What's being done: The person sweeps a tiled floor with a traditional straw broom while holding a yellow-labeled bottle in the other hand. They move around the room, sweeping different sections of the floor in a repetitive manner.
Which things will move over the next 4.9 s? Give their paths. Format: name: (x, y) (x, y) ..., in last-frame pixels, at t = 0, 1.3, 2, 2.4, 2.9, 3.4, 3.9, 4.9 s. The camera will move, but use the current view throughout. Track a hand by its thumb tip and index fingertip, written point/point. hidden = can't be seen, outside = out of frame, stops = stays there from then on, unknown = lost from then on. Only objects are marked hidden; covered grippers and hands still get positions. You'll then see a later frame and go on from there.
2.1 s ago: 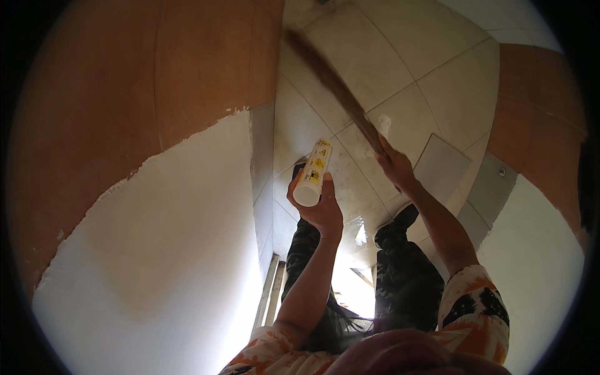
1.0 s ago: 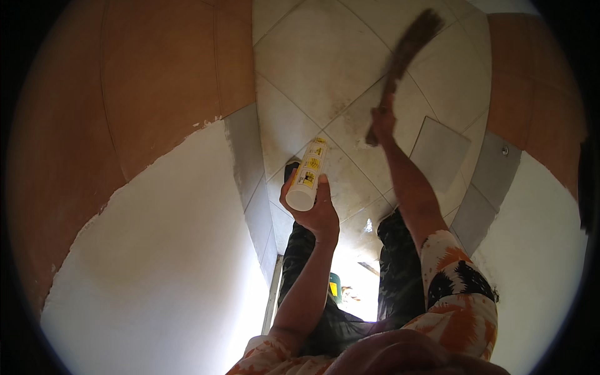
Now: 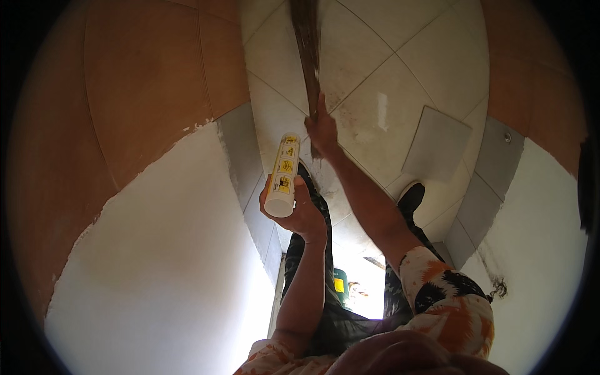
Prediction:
brown straw broom: (309, 61) (456, 51) (410, 56) (449, 80) (373, 46) (358, 47) (358, 76) (373, 117)
white tube with yellow label: (284, 174) (300, 166) (312, 167) (312, 171) (313, 177) (307, 183) (302, 188) (284, 214)
left hand: (299, 179)/(271, 183) (313, 172)/(283, 172) (326, 174)/(296, 173) (327, 177)/(296, 175) (328, 184)/(296, 182) unknown
right hand: (311, 122)/(327, 96) (459, 88)/(470, 70) (411, 113)/(425, 86) (429, 143)/(442, 130) (382, 88)/(390, 62) (361, 85)/(372, 57) (368, 125)/(379, 91) (422, 136)/(416, 119)

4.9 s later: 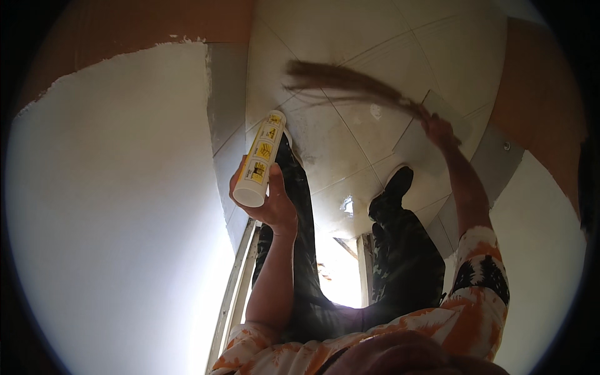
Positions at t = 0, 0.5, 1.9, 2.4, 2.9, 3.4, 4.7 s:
brown straw broom: (375, 91) (351, 30) outside outside outside outside (376, 10)
white tube with yellow label: (262, 157) (277, 149) (281, 137) (290, 130) (290, 118) (289, 106) (292, 111)
left hand: (274, 164)/(242, 167) (292, 153)/(260, 153) (300, 148)/(257, 142) (307, 138)/(268, 132) (310, 128)/(265, 123) (309, 116)/(264, 110) (310, 118)/(270, 115)
right hand: (422, 122)/(420, 103) (395, 72)/(394, 48) (388, 21)/(406, 16) (422, 11)/outside outside outside (411, 62)/(411, 36)

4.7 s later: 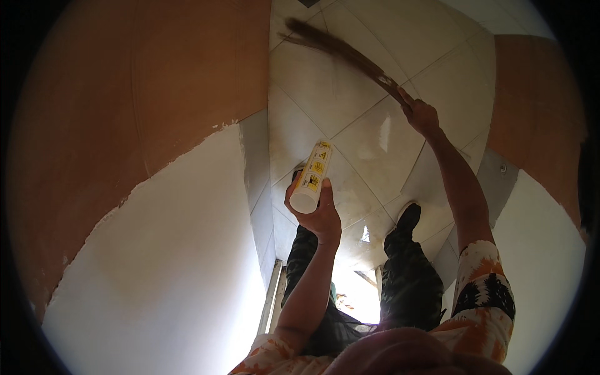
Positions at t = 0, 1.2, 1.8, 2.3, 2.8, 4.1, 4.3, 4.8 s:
brown straw broom: (367, 67) (393, 127) (388, 134) (388, 132) (387, 133) (385, 134) (385, 137) (390, 147)
white tube with yellow label: (312, 176) (313, 105) (268, 106) (269, 109) (269, 112) (310, 100) (318, 103) (335, 110)
left hand: (326, 181)/(297, 181) (322, 105)/(303, 94) (261, 97)/(250, 104) (261, 98)/(255, 105) (263, 109)/(252, 114) (314, 89)/(294, 75) (352, 56)/(338, 56) (330, 42)/(333, 50)
right hand: (401, 110)/(399, 87) (398, 173)/(395, 170) (390, 181)/(387, 179) (391, 180)/(388, 178) (390, 183)/(387, 181) (389, 181)/(386, 176) (388, 181)/(385, 177) (395, 186)/(389, 181)

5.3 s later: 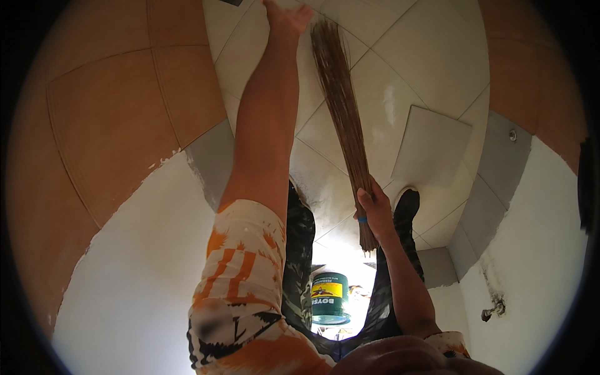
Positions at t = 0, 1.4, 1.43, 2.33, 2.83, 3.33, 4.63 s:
brown straw broom: (347, 129) (364, 155) (363, 154) (361, 154) (364, 154) (412, 176) (458, 208)
left hand: outside/(296, 4) (287, 51)/(281, 53) (287, 51)/(281, 53) (282, 46)/(278, 48) (285, 51)/(279, 53) outside (418, 336)/(422, 292)
right hand: (359, 188)/(362, 174) (407, 220)/(410, 201) (406, 220)/(409, 201) (400, 223)/(405, 202) (399, 222)/(403, 203) (425, 231)/(418, 221) (424, 225)/(416, 214)

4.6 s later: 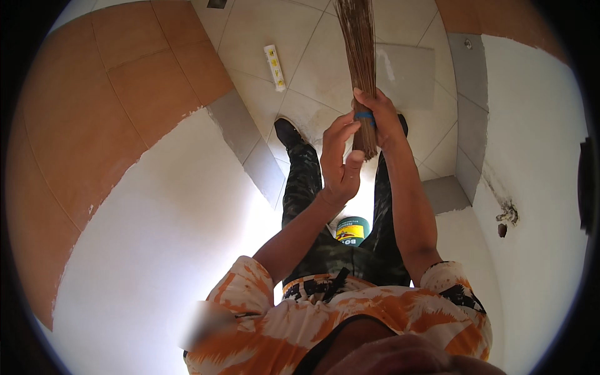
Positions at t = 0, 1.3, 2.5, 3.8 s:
brown straw broom: (362, 64) (417, 32) (453, 51) outside
white tube with yellow label: (275, 67) (276, 63) outside hidden
left hand: (358, 146)/(355, 120) (288, 71)/(271, 69) outside unknown
right hand: (357, 91)/(358, 92) (402, 69)/(418, 52) (446, 100)/(457, 80) (399, 23)/(404, 3)

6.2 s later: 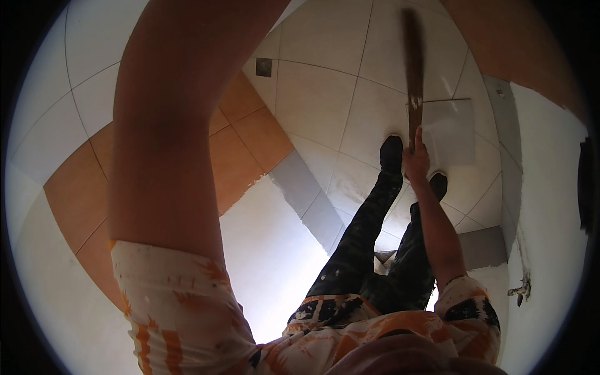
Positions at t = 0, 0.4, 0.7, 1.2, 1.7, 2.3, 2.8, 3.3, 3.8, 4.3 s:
brown straw broom: (414, 86) (325, 102) (415, 116) (464, 81) (289, 76) (275, 67) (276, 73) (274, 69) (292, 87) (304, 85)
white tube with yellow label: hidden hidden hidden outside (293, 220) (303, 243) (303, 245) (304, 244) (303, 245) (299, 245)
right hand: (404, 148)/(413, 123) (349, 158)/(351, 128) (412, 186)/(431, 156) (461, 131)/(475, 110) (331, 92)/(315, 73) (304, 64)/(289, 57) (308, 82)/(290, 64) (307, 83)/(297, 63) (323, 103)/(316, 81) (324, 112)/(319, 88)

